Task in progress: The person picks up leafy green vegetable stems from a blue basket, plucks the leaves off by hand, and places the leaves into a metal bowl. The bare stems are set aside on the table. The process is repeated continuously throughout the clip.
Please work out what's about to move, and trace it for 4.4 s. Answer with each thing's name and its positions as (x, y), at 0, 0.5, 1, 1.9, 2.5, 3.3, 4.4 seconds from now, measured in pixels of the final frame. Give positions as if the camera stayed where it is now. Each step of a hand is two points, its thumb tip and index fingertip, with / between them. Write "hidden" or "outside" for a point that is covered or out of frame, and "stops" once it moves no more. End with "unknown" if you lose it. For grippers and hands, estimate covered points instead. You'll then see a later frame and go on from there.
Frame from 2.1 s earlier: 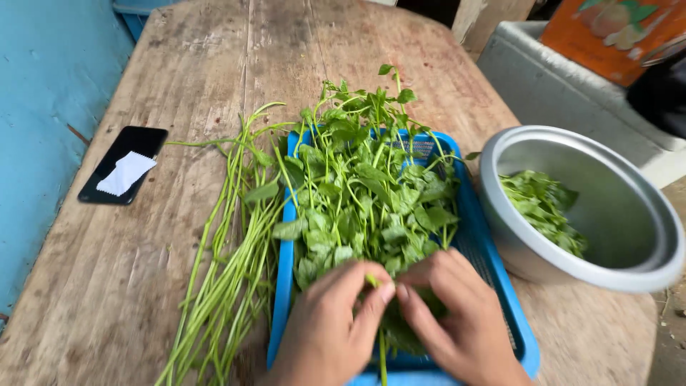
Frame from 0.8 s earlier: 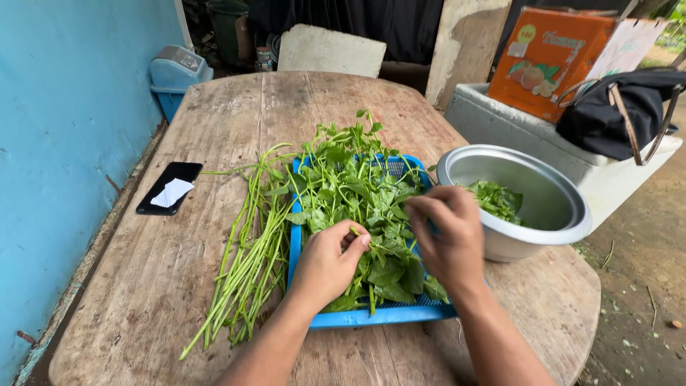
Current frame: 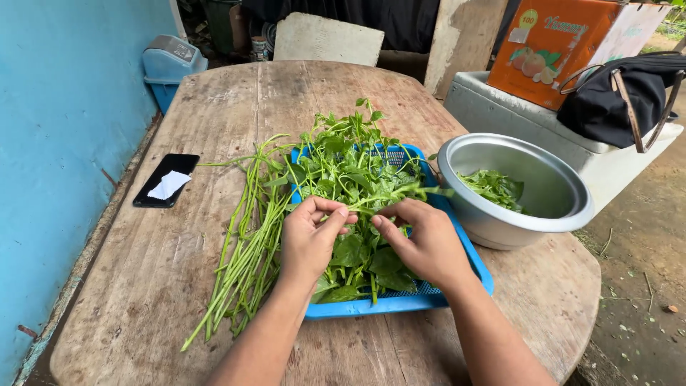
left hand: (343, 209)/(343, 207) (367, 233)/(365, 221) (364, 230)/(362, 227) (361, 222)/(360, 223) (362, 223)/(360, 224) (379, 234)/(380, 236) (373, 234)/(368, 237)
right hand: (377, 223)/(382, 214) (374, 225)/(376, 220) (371, 234)/(377, 225) (408, 196)/(417, 190) (441, 191)/(441, 185) (379, 220)/(374, 218) (378, 228)/(390, 229)

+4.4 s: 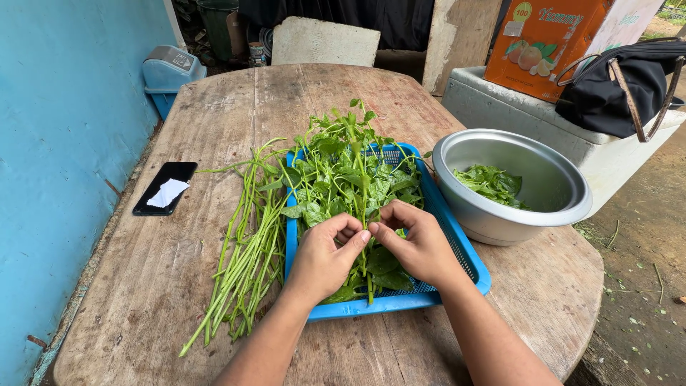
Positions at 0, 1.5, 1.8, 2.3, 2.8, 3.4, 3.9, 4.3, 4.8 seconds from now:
leafy green stem: (364, 209) (353, 200) (354, 196) (354, 192) (360, 188) (370, 203) (379, 211) (372, 211) (363, 199)
left hand: (367, 235)/(363, 238) (353, 209)/(352, 213) (352, 207)/(352, 210) (350, 208)/(350, 211) (353, 204)/(354, 207) (364, 219)/(365, 220) (375, 236)/(375, 234) (370, 227)/(370, 233) (363, 217)/(366, 221)
right hand: (373, 229)/(385, 230) (395, 226)/(408, 205) (398, 328)/(407, 305) (406, 337)/(413, 317) (385, 301)/(389, 283) (384, 210)/(386, 186) (380, 212)/(384, 206) (376, 225)/(376, 221) (424, 183)/(428, 178)

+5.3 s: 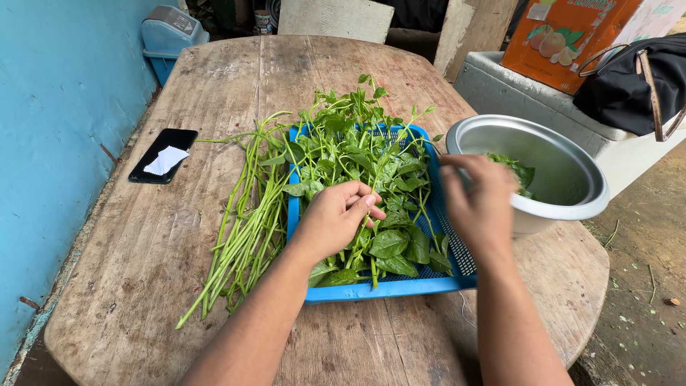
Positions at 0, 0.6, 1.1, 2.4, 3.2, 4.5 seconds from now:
left hand: (372, 200)/(376, 205) (381, 202)/(380, 211) (372, 202)/(368, 216) (374, 207)/(371, 212) (377, 205)/(374, 217) (375, 206)/(370, 210)
right hand: (443, 173)/(443, 162) (382, 199)/(381, 200) (377, 206)/(382, 203) (387, 196)/(394, 171) (415, 182)/(416, 181) (436, 156)/(422, 153)

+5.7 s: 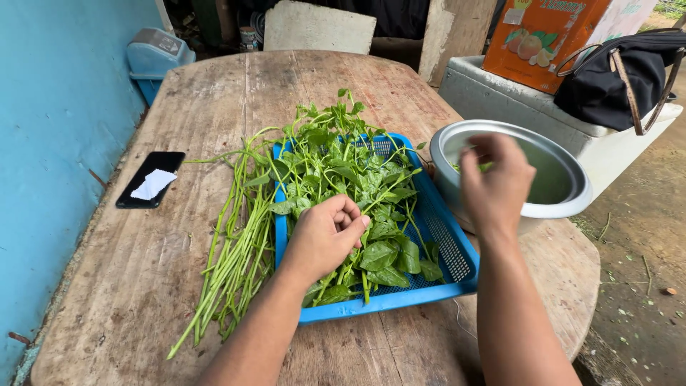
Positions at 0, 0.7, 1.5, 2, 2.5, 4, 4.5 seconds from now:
leafy green stem: (373, 204) (365, 196) (357, 193) (320, 199) (340, 197) (418, 165) (405, 164)
left hand: (364, 220)/(357, 227) (359, 203)/(360, 211) (354, 200)/(355, 208) (311, 175)/(314, 174) (341, 186)/(342, 189) (307, 177)/(307, 180) (266, 202)/(261, 206)
right hand: (469, 147)/(470, 142) (371, 204)/(365, 198) (471, 159)/(474, 141) (381, 199)/(381, 195) (485, 169)/(492, 166) (392, 187)/(392, 193) (372, 199)/(382, 208)

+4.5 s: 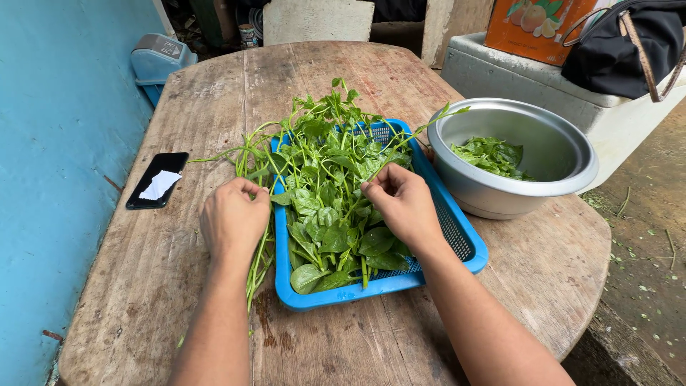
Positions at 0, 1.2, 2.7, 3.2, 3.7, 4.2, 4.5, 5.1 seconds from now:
leafy green stem: (397, 148) (359, 185) (291, 164) (219, 152) hidden hidden hidden hidden
bunch of bare green stems: (252, 231) (252, 231) (252, 231) (252, 231) (241, 227) (249, 224) (235, 217) (223, 226)
left hand: (262, 194)/(258, 198) (349, 199)/(349, 199) (294, 181)/(287, 163) (224, 172)/(221, 152) (264, 225)/(243, 180) (272, 238)/(248, 192) (260, 232)/(233, 182) (365, 262)/(364, 257)
right hand: (365, 186)/(376, 194) (383, 165)/(381, 149) (490, 154)/(491, 141) (384, 217)/(381, 211) (386, 215)/(383, 210) (387, 217)/(383, 210) (385, 215)/(382, 209) (393, 200)/(402, 197)

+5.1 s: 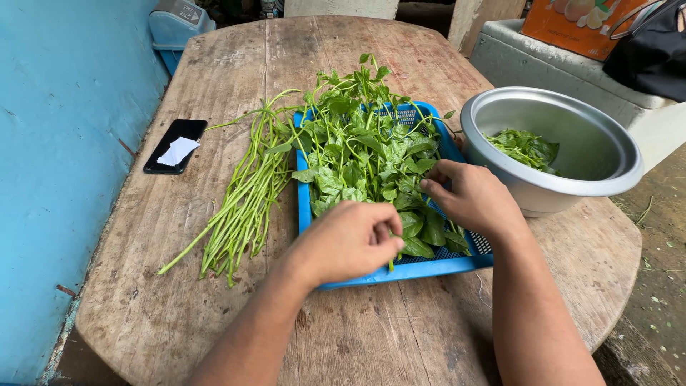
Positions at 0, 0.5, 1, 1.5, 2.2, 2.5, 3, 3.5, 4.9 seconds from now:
leafy green stem: hidden hidden hidden hidden (368, 185) (374, 172) (376, 141) (374, 148) (333, 148)
left hand: (393, 246)/(391, 241) (389, 290)/(382, 273) (367, 208)/(363, 200) (368, 223)/(362, 223) (367, 205)/(362, 202) (361, 181)/(365, 179) (378, 183)/(377, 176) (373, 186)/(369, 181) (358, 176)/(360, 171)
right hand: (422, 185)/(430, 183) (428, 188)/(424, 181) (406, 211)/(408, 203) (403, 209)/(404, 202) (412, 184)/(410, 159) (406, 182)/(408, 172) (388, 185)/(393, 185) (376, 196)/(388, 195) (399, 180)/(404, 178)

